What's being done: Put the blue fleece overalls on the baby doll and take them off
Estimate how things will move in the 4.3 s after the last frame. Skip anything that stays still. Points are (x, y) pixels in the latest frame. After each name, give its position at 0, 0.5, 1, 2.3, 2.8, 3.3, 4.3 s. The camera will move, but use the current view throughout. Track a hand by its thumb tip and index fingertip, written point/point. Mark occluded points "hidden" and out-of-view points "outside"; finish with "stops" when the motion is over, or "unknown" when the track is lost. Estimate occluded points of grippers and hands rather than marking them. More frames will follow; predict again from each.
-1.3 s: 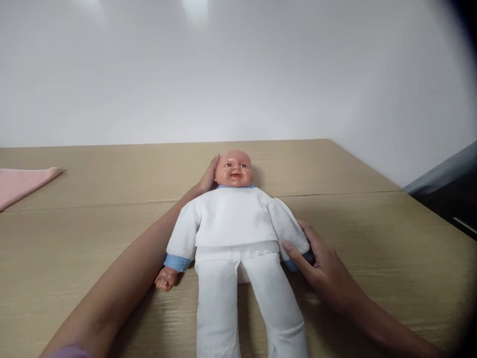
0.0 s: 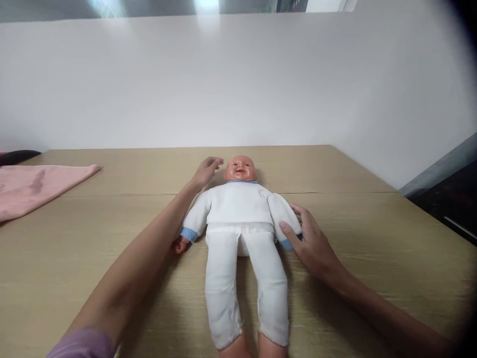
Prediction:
right hand: (282, 221)/(287, 207) (325, 325)/(317, 302) outside unknown

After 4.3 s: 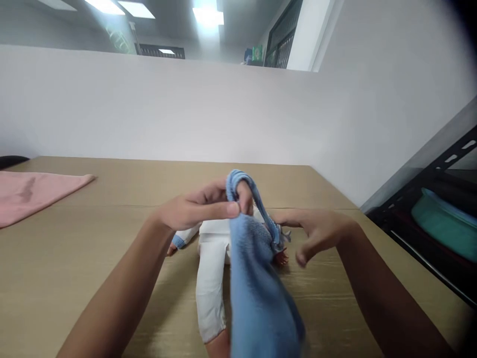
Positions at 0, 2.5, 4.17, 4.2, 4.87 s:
blue fleece overalls: (261, 283) (264, 331) (260, 303) (262, 308) (243, 333)
left hand: (244, 215)/(241, 218) (240, 313)/(238, 290) (246, 318)/(249, 275) (246, 320)/(247, 280) (216, 324)/(218, 306)

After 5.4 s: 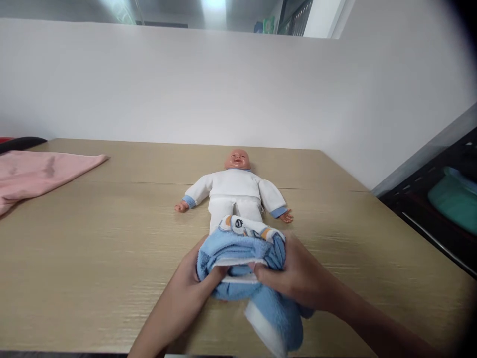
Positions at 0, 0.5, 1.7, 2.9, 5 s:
blue fleece overalls: (244, 266) (236, 299) (243, 301) (243, 249) (253, 268)
left hand: (229, 255)/(226, 240) (219, 294)/(224, 283) (230, 289)/(229, 278) (206, 244)/(205, 250) (234, 287)/(249, 273)
right hand: (252, 264)/(248, 262) (236, 290)/(232, 281) (250, 287)/(241, 254) (269, 231)/(258, 224) unknown

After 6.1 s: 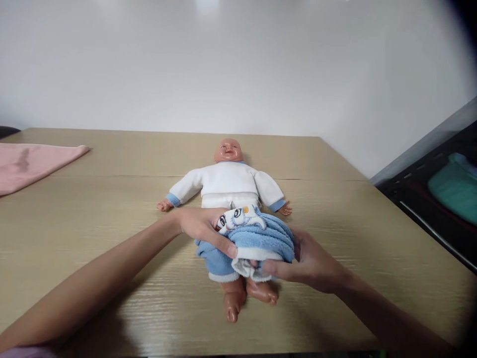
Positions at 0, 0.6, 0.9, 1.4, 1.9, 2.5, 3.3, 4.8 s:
blue fleece overalls: (250, 244) (254, 242) (254, 242) (259, 258) (268, 284) (265, 274) (245, 257) (237, 222)
left hand: (238, 263)/(244, 265) (235, 288)/(253, 259) (244, 263)/(245, 258) (249, 266)/(258, 247) (250, 283)/(255, 248) (255, 272)/(262, 241) (230, 267)/(227, 234) (207, 202)/(210, 203)
right hand: (262, 272)/(254, 251) (272, 248)/(258, 253) (266, 253)/(252, 249) (273, 266)/(271, 261) (282, 301)/(285, 289) (275, 282)/(277, 276) (273, 248)/(271, 241) (266, 193)/(259, 194)

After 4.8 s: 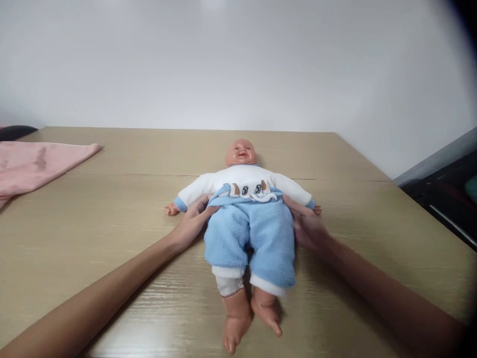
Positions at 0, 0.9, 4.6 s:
left hand: (219, 203)/(222, 203) (227, 188)/(221, 194) (212, 190)/(215, 195)
right hand: (281, 195)/(272, 194) (263, 192)/(264, 195) unknown

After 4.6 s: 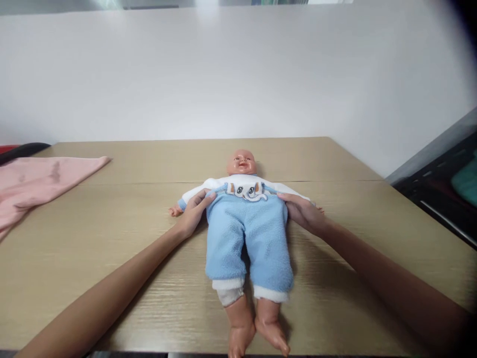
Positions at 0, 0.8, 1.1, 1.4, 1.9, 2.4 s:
left hand: (216, 194)/(218, 199) (207, 191)/(207, 193) (205, 193)/(205, 193) (205, 195)/(206, 195) (200, 202)/(201, 198) (206, 178)/(204, 185)

